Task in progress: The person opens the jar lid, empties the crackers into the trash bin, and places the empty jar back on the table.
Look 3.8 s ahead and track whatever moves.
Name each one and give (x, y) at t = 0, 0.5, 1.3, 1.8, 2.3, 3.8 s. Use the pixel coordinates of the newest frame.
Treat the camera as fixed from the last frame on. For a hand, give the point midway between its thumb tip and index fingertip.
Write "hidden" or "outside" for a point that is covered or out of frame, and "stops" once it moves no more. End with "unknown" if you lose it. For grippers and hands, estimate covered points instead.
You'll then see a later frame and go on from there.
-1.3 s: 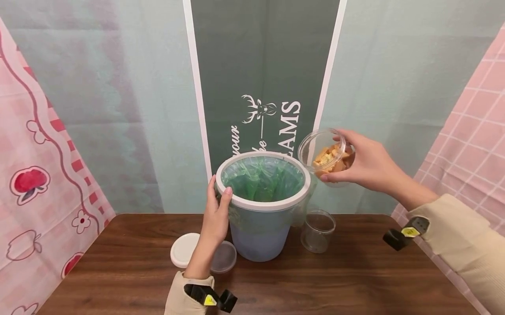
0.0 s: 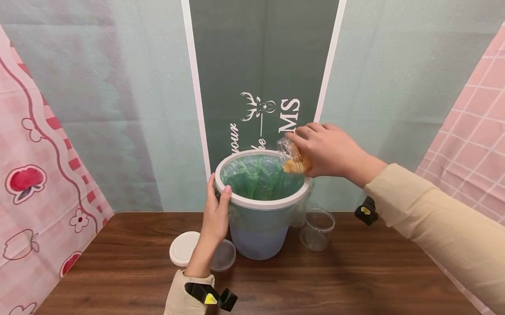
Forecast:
clear plastic jar: (295, 155) (294, 158) (301, 149) (340, 153) (359, 175) (351, 229)
right hand: (302, 155) (299, 159) (308, 151) (350, 153) (369, 176) (362, 227)

